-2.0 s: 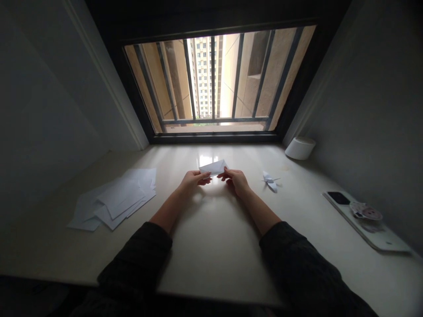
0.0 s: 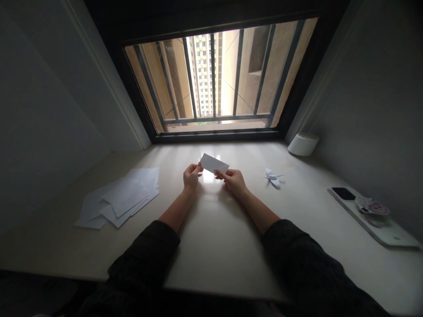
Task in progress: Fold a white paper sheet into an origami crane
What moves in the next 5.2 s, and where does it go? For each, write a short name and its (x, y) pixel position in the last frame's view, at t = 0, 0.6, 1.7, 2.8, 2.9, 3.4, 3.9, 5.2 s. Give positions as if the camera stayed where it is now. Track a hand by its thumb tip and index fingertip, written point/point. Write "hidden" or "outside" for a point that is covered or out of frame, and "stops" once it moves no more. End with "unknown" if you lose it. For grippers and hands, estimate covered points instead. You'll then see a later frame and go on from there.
left hand: (201, 162)/(201, 169) (192, 160)/(195, 164) (205, 165)/(204, 164) (218, 174)/(207, 161) (215, 171)/(203, 158) (207, 167)/(205, 169) (200, 163)/(201, 164) (207, 165)/(200, 163)
right hand: (216, 171)/(216, 176) (219, 168)/(218, 174) (224, 165)/(221, 172) (225, 167)/(224, 166) (226, 166)/(225, 165) (228, 166)/(229, 159) (224, 171)/(220, 163) (227, 164)/(230, 163)

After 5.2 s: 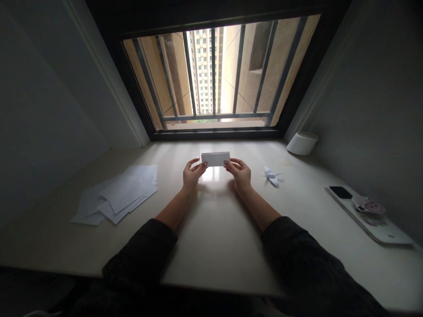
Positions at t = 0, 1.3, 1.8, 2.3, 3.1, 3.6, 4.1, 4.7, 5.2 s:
small folded white paper: (215, 159) (213, 170) (213, 170) (216, 167) (214, 168) (215, 165) (216, 166) (217, 167) (216, 172)
left hand: (206, 163)/(199, 160) (211, 166)/(211, 162) (210, 166)/(209, 161) (212, 166)/(210, 161) (208, 164)/(205, 158) (214, 169)/(212, 168) (216, 171)/(214, 170) (216, 174)/(214, 173) (213, 178)/(210, 175)
right hand: (226, 162)/(230, 160) (220, 165)/(221, 161) (219, 166)/(220, 160) (214, 170)/(213, 172) (214, 171)/(214, 176) (218, 167)/(217, 171) (219, 168)/(220, 170) (219, 170)/(221, 174) (216, 178)/(219, 180)

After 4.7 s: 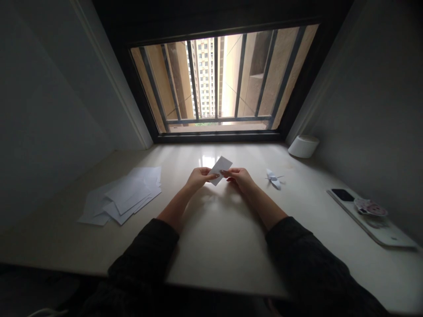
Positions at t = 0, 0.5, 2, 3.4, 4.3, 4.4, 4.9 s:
left hand: (219, 176)/(217, 175) (216, 180)/(213, 177) (212, 166)/(210, 168) (204, 162)/(203, 170) (211, 167)/(209, 170) (214, 169)/(211, 174) (212, 164)/(214, 174)
right hand: (222, 172)/(224, 176) (219, 180)/(222, 181) (220, 169)/(218, 171) (226, 165)/(230, 158) (234, 161)/(231, 167) (237, 160)/(234, 167) (229, 164)/(227, 165)

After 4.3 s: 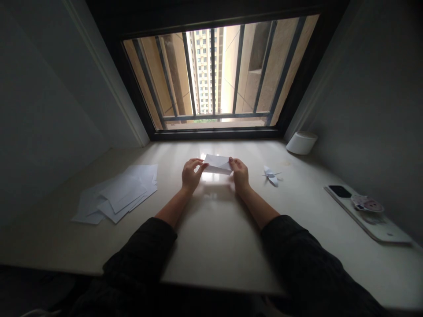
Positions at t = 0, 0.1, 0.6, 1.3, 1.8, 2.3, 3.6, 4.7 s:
left hand: (207, 164)/(206, 167) (210, 166)/(208, 171) (208, 162)/(211, 172) (208, 162)/(211, 169) (208, 167)/(209, 165) (211, 167)/(213, 166) (213, 166)/(210, 158) (209, 165)/(210, 161)
right hand: (231, 158)/(228, 164) (234, 157)/(230, 164) (225, 161)/(223, 162) (225, 161)/(225, 163) (225, 161)/(223, 161) (216, 170)/(217, 172) (215, 170)/(216, 164) (211, 173)/(214, 161)

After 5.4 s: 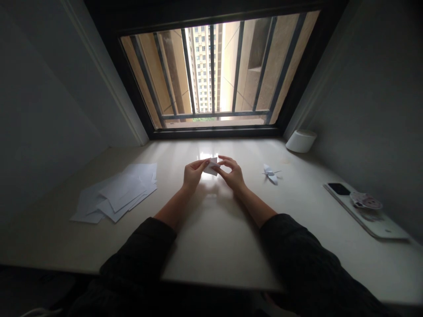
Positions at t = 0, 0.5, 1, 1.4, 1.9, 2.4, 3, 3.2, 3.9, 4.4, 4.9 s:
left hand: (209, 161)/(210, 160) (209, 160)/(210, 160) (214, 165)/(212, 160) (215, 165)/(214, 161) (213, 164)/(212, 160) (215, 165)/(214, 161) (213, 165)/(213, 162) (211, 163)/(210, 160) (214, 165)/(212, 160) (214, 167)/(213, 169) (215, 167)/(215, 171)
right hand: (214, 167)/(216, 166) (217, 166)/(219, 166) (220, 162)/(220, 159) (220, 162)/(220, 159) (218, 164)/(217, 158) (218, 164)/(217, 158) (217, 164)/(217, 159) (216, 165)/(217, 158) (219, 165)/(217, 158) (218, 164)/(220, 156) (215, 168)/(216, 169)

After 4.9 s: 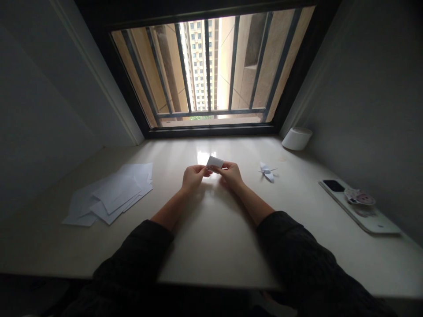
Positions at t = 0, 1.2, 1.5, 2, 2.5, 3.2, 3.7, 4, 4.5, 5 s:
small folded white paper: (214, 164) (212, 166) (213, 166) (213, 165) (214, 162) (212, 159) (211, 159) (210, 157) (209, 161) (205, 158)
right hand: (211, 167)/(213, 168) (215, 164)/(214, 168) (217, 164)/(217, 166) (220, 160)/(218, 164) (220, 159)/(219, 158) (213, 166)/(213, 168) (217, 163)/(213, 168) (218, 160)/(214, 167) (215, 162)/(215, 168) (213, 164)/(213, 166)

